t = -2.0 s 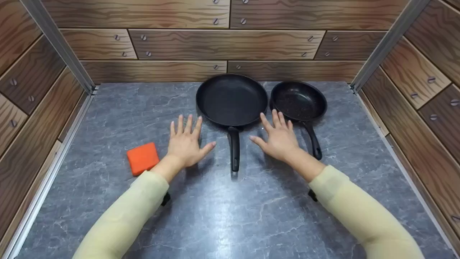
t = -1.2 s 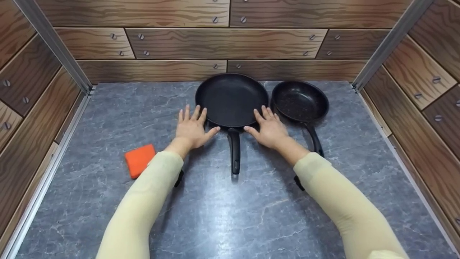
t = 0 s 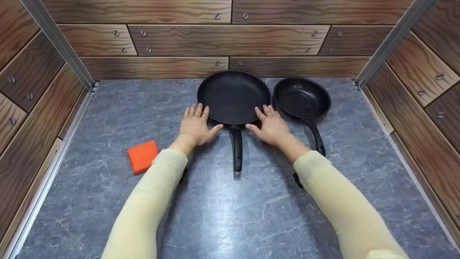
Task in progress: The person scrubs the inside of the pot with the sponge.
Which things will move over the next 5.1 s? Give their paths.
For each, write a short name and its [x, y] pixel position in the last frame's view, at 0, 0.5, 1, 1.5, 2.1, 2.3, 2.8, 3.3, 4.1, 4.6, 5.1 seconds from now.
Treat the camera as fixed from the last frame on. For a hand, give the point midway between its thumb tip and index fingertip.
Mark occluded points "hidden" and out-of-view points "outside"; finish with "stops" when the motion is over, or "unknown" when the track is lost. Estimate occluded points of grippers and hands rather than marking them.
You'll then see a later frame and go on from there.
large black frying pan: [234, 99] [235, 102] [236, 107] [237, 112] [237, 117] [237, 118] [238, 122] [238, 124] stops

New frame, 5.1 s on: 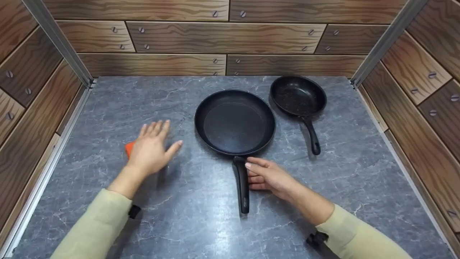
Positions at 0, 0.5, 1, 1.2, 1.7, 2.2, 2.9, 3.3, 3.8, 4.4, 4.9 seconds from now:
orange sponge: [135, 151] [135, 151] [135, 151] [144, 151] [142, 152] [142, 151] [163, 140] [187, 132] [214, 131] [220, 137] [221, 140]
left hand: [184, 135] [163, 136] [160, 145] [161, 150] [157, 153] [156, 153] [176, 144] [198, 139] [222, 139] [229, 144] [230, 147]

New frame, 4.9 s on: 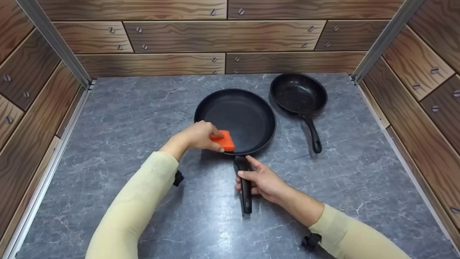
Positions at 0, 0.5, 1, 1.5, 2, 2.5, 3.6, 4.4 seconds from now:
orange sponge: [221, 141] [222, 141] [223, 143] [227, 145] [235, 147] [243, 148] [259, 142] [266, 131]
left hand: [231, 147] [229, 145] [230, 147] [234, 149] [241, 151] [248, 152] [265, 146] [273, 134]

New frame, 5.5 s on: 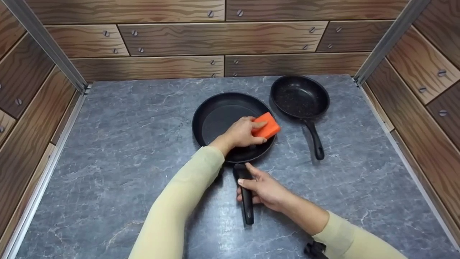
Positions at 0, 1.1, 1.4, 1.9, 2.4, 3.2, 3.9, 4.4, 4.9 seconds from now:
orange sponge: [265, 127] [259, 120] [256, 117] [253, 114] [248, 111] [238, 105] [226, 103] [217, 104] [212, 106]
left hand: [272, 133] [266, 129] [265, 126] [260, 123] [256, 120] [247, 114] [235, 112] [226, 113] [221, 115]

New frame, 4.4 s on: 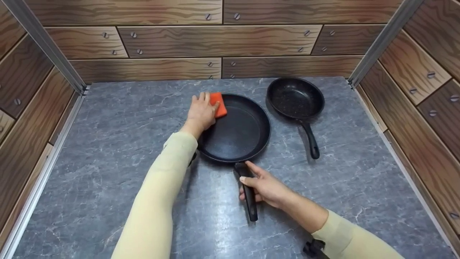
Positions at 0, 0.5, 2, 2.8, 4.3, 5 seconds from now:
orange sponge: [215, 105] [210, 107] [200, 114] [198, 120] [199, 136] [200, 142]
left hand: [224, 114] [219, 115] [205, 125] [202, 130] [206, 143] [209, 148]

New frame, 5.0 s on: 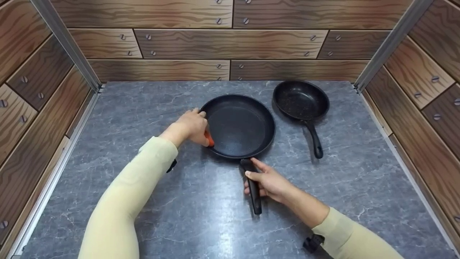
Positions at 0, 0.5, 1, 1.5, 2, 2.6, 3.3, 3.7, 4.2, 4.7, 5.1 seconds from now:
orange sponge: [208, 139] [210, 142] [213, 144] [217, 147] [221, 148] [225, 149] [230, 150] [236, 150] [242, 152] [250, 150] [256, 147]
left hand: [215, 145] [217, 146] [221, 149] [225, 151] [228, 153] [233, 154] [238, 155] [243, 154] [249, 155] [257, 154] [261, 150]

